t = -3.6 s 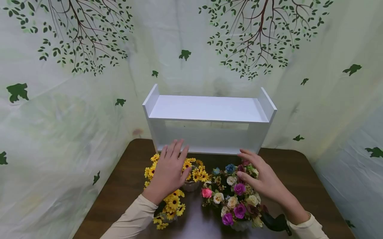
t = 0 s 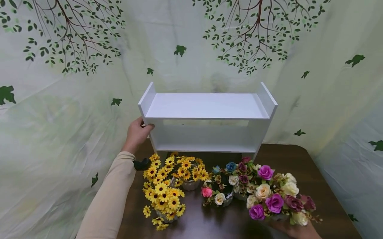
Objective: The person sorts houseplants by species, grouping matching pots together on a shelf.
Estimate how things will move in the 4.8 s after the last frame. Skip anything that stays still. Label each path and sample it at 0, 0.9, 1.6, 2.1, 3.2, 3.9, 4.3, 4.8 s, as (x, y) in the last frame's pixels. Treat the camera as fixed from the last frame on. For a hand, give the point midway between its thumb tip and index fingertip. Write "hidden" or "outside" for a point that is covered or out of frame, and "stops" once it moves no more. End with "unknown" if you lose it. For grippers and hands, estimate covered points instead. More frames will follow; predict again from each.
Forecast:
white pot of magenta and cream roses: (278, 201) (253, 86) (195, 66) (175, 72) (161, 80) stops
right hand: (261, 208) (236, 98) (190, 77) (171, 82) (159, 87) (160, 86) (174, 93) (246, 133)

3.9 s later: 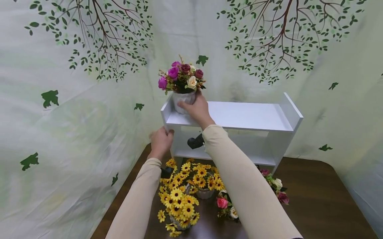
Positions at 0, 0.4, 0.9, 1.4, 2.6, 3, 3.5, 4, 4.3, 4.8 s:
white pot of maroon, cream and blue roses: (274, 191) (274, 191) (274, 191) (274, 191) (267, 193) (266, 193) (311, 194) (366, 160) (376, 122) (360, 64)
right hand: (182, 94) (195, 101) (267, 145) (294, 181) (266, 201) (267, 202) (288, 204) (343, 162) (355, 127) (342, 75)

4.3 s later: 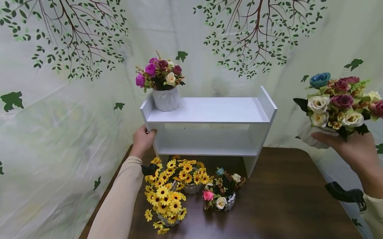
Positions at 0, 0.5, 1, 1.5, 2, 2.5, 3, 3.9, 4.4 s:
white pot of maroon, cream and blue roses: (334, 112) (322, 59) (312, 45) (275, 46) (222, 65) (205, 76) (201, 80) (198, 83) (198, 83)
right hand: (322, 117) (310, 69) (299, 60) (264, 59) (216, 76) (200, 87) (195, 90) (205, 94) (230, 162)

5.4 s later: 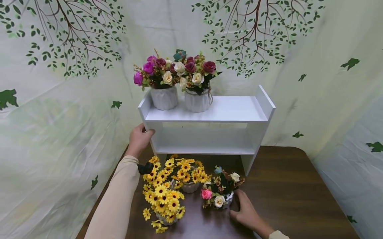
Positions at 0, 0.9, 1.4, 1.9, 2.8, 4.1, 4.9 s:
white pot of pink and cream roses: (221, 191) (221, 191) (226, 190) (281, 172) (344, 51) (248, 68) (240, 83)
right hand: (225, 200) (218, 194) (222, 195) (274, 175) (326, 62) (239, 77) (229, 91)

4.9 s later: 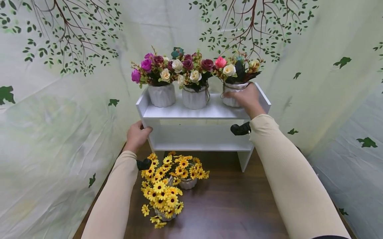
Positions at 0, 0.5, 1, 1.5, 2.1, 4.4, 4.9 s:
white pot of yellow sunflowers: (187, 171) (187, 171) (187, 171) (187, 171) (187, 171) (216, 163) (214, 143)
right hand: (226, 89) (226, 88) (231, 95) (220, 132) (209, 181) (205, 165) (206, 148)

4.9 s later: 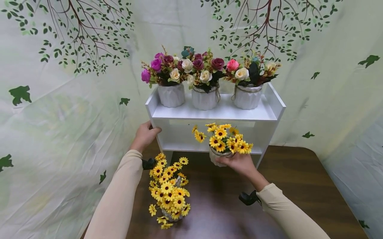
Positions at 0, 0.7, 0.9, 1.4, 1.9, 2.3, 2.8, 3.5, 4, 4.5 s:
white pot of yellow sunflowers: (223, 145) (198, 133) (192, 131) (185, 129) stops
right hand: (215, 149) (186, 135) (183, 131) (177, 126) (177, 126) (181, 130) (192, 148) (194, 200) (179, 206) (165, 206)

